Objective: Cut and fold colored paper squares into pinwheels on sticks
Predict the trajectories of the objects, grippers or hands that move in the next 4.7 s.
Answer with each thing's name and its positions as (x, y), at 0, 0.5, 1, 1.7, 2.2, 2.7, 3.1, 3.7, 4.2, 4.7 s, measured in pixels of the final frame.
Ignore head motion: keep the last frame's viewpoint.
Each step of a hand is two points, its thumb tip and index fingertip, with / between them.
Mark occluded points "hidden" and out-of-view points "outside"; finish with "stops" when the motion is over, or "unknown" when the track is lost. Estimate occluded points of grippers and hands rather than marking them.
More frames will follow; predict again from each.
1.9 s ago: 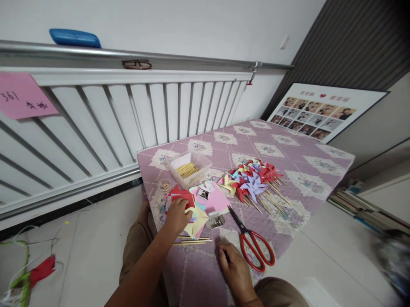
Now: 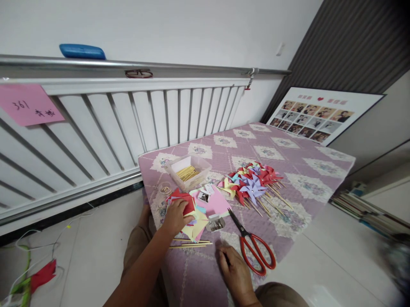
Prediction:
left hand: (192, 217)/(189, 203) (191, 214)/(189, 204) (191, 214)/(189, 203) (191, 218)/(190, 205) (192, 220)/(190, 207) (192, 217)/(190, 207) (190, 212)/(190, 205) (189, 209)/(190, 204) (188, 207)/(190, 205) (176, 198)/(179, 201)

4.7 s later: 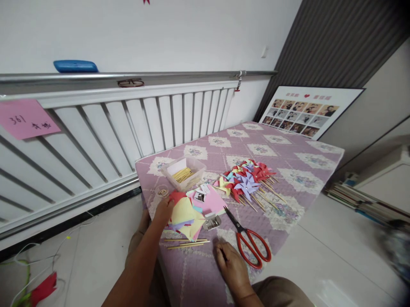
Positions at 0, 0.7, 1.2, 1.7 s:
red paper square: (174, 198) (212, 265) (214, 275) (213, 280)
left hand: (172, 200)/(176, 202) (196, 260)/(210, 249) (192, 266)/(195, 245) (200, 262)/(200, 256)
right hand: (217, 248)/(215, 249) (225, 251)/(210, 247) (218, 260)/(221, 239) (219, 260)/(221, 239)

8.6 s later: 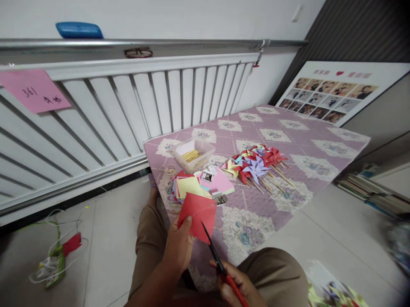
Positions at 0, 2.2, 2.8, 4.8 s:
red paper square: (198, 217) (191, 214) (199, 233) (198, 216)
red-handled scissors: (222, 269) (233, 255) (225, 238) (221, 270)
right hand: (222, 286)/(209, 266) (231, 263)/(222, 243) (211, 241)/(209, 225) (218, 280)/(207, 268)

